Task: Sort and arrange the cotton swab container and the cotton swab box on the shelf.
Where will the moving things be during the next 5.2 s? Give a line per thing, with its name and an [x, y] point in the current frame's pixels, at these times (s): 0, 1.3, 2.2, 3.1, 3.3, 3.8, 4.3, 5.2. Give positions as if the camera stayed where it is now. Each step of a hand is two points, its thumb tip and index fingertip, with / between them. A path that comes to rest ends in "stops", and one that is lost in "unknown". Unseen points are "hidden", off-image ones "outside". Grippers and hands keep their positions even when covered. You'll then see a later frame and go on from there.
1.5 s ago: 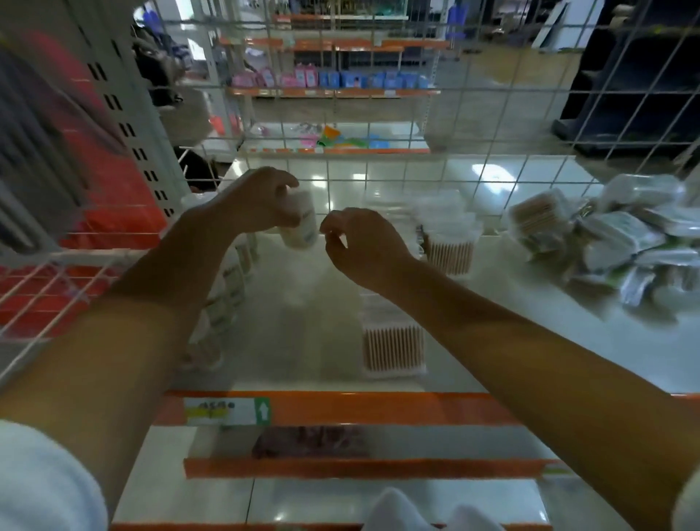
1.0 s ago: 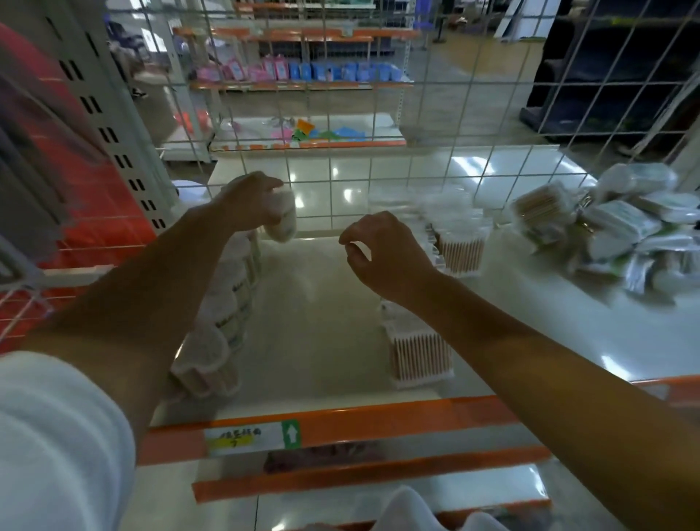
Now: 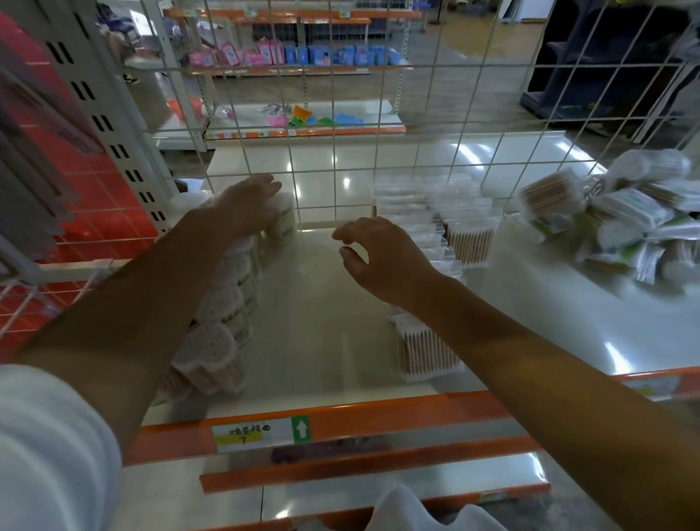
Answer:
flat cotton swab pack with green label: [634, 209] [634, 209] [628, 204] [606, 200] [606, 199] [632, 230] [670, 239] [660, 255]
left hand: [278, 205]/[276, 184] [509, 254]/[507, 209] [620, 238]/[622, 209] [591, 266]/[590, 234] [601, 268]/[593, 234] [600, 289]/[632, 259] [651, 252]/[653, 242] [677, 281]/[672, 265]
right hand: [341, 245]/[331, 229] [537, 250]/[521, 216] [666, 204]/[626, 181] [625, 222]/[598, 184] [627, 226]/[603, 183] [662, 226]/[628, 209] [695, 251]/outside [683, 257]/[686, 252]

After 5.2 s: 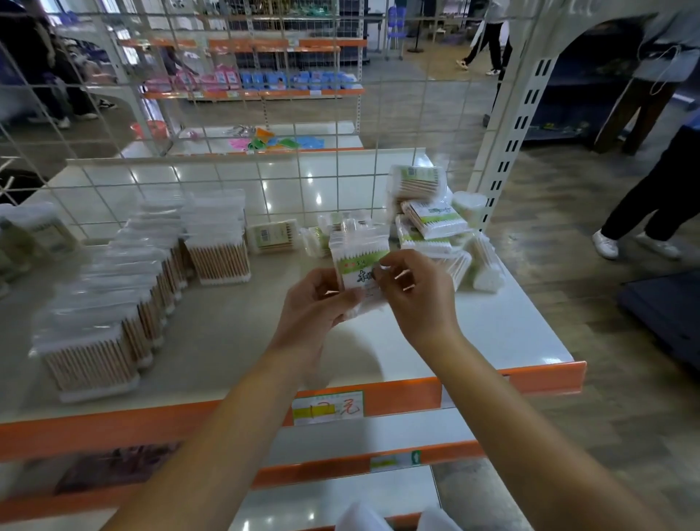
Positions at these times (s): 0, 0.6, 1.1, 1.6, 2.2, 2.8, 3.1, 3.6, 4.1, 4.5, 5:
flat cotton swab pack with green label: [360, 266] [322, 282] [245, 268] [217, 268] [211, 266] stops
round clear cotton swab container: [273, 235] [273, 235] [273, 235] [273, 235] [269, 235] [265, 234] [269, 234] [270, 246] [311, 245] [337, 261] [261, 248]
left hand: [363, 293]/[355, 276] [317, 324]/[319, 307] [203, 247]/[209, 220] [193, 260]/[202, 234] [191, 249]/[198, 239] [227, 225]/[231, 208] [235, 226]/[240, 211] [245, 227]/[251, 214] [320, 271]/[312, 208] [347, 302]/[345, 214] [270, 279]/[278, 218]
right hand: [376, 268]/[377, 263] [313, 295]/[328, 286] [257, 263]/[264, 237] [232, 257]/[246, 237] [242, 220]/[248, 234] [267, 235]/[270, 213] [273, 240]/[279, 210] [287, 254]/[274, 219] [320, 261]/[323, 218] [361, 288]/[354, 257] [313, 273]/[301, 257]

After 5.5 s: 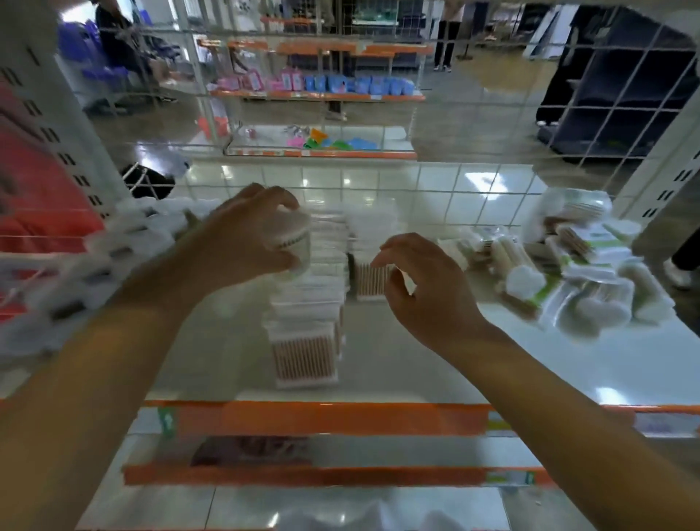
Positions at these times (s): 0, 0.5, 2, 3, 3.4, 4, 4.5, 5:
round clear cotton swab container: [289, 239] [217, 232] [213, 239] stops
left hand: [299, 260]/[297, 205] [229, 249]/[222, 208] [212, 231]/[212, 210] [252, 226]/[249, 200] [351, 250]/[352, 216] [486, 266]/[481, 237] [548, 253]/[542, 229] [539, 222]/[534, 202]
right hand: [395, 273]/[377, 268] [284, 271]/[276, 263] [272, 285]/[266, 280] [307, 243]/[303, 213] [389, 246]/[385, 214] [526, 267]/[514, 245] [611, 238]/[601, 219] [570, 223]/[582, 182]

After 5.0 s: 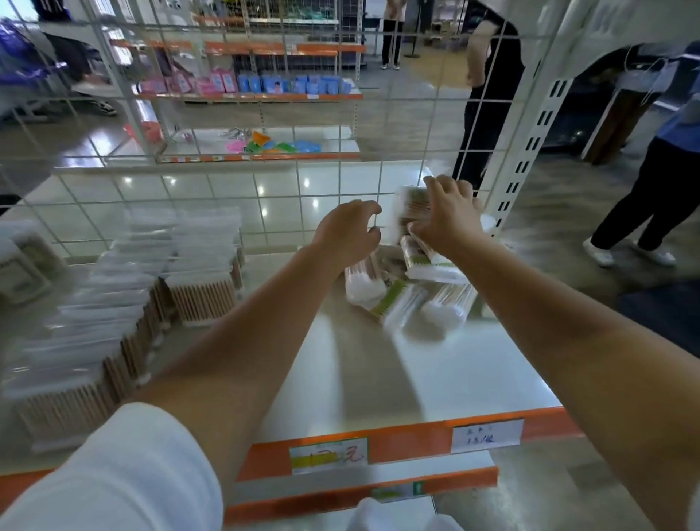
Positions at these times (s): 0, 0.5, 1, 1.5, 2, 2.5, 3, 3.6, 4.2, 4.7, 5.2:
round clear cotton swab container: [422, 205] [411, 213] [400, 252] [403, 269] [378, 280] [272, 251] [123, 243] [1, 268] outside outside outside
left hand: [377, 224]/[378, 202] [379, 227]/[379, 210] [384, 249]/[378, 235] [402, 308]/[366, 208] [398, 297]/[382, 243] [272, 273]/[274, 206] [116, 259]/[113, 200] outside outside outside outside
right hand: [418, 222]/[427, 178] [414, 230]/[413, 188] [414, 265]/[398, 232] [402, 288]/[439, 226] [410, 288]/[403, 239] [360, 302]/[348, 240] [246, 296]/[245, 263] [148, 291]/[145, 257] [81, 319]/[92, 289] [92, 331]/[100, 302] [71, 318]/[91, 292]

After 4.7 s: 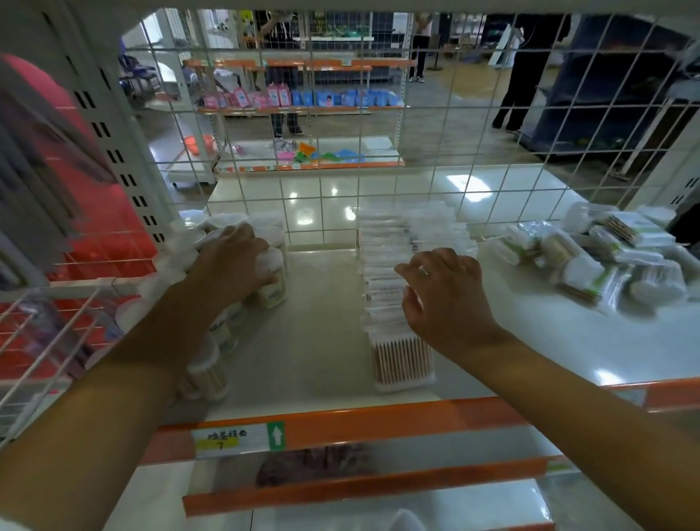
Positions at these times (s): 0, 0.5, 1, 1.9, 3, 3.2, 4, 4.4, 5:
flat cotton swab pack with green label: [639, 229] [639, 229] [639, 229] [639, 229] [643, 225] [641, 227] [683, 236] [661, 258] [671, 294]
left hand: [277, 273]/[267, 244] [283, 263]/[271, 231] [434, 277]/[428, 244] [628, 264]/[605, 237] [642, 239]/[618, 240] [644, 249]/[617, 249] [648, 255]/[650, 250] [647, 274]/[643, 254] [645, 289]/[653, 250]
right hand: [412, 295]/[405, 273] [412, 282]/[403, 264] [460, 265]/[448, 255] [648, 270]/[635, 250] [649, 225]/[665, 240] [652, 232]/[664, 241] [682, 259]/[699, 235] [655, 279]/[658, 255] [674, 297]/[657, 266]

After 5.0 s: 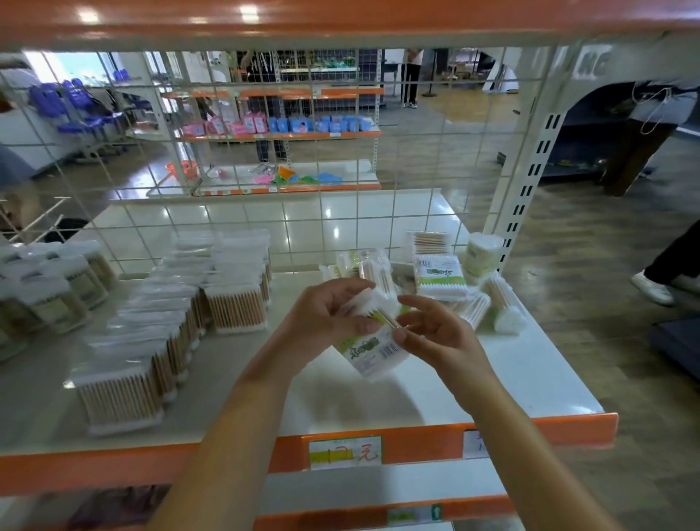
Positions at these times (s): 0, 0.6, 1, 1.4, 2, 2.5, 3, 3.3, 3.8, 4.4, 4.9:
flat cotton swab pack with green label: [372, 333] [385, 310] [377, 314] [346, 301] [253, 317] [232, 313] stops
left hand: [377, 326]/[378, 285] [365, 333]/[367, 312] [370, 339]/[363, 320] [364, 356]/[353, 334] [161, 320]/[173, 309] [113, 357]/[127, 340] [105, 362]/[123, 337] [110, 362]/[125, 336] [216, 337]/[231, 312] [372, 294]/[366, 275] [376, 290]/[376, 276]
right hand: [391, 336]/[394, 301] [411, 315]/[417, 297] [402, 324]/[395, 318] [338, 333]/[352, 322] [270, 325]/[272, 305] [246, 311]/[255, 299] [239, 316]/[248, 305] [238, 318]/[250, 318] [293, 315]/[304, 285] [411, 310]/[407, 290] [410, 304]/[396, 281]

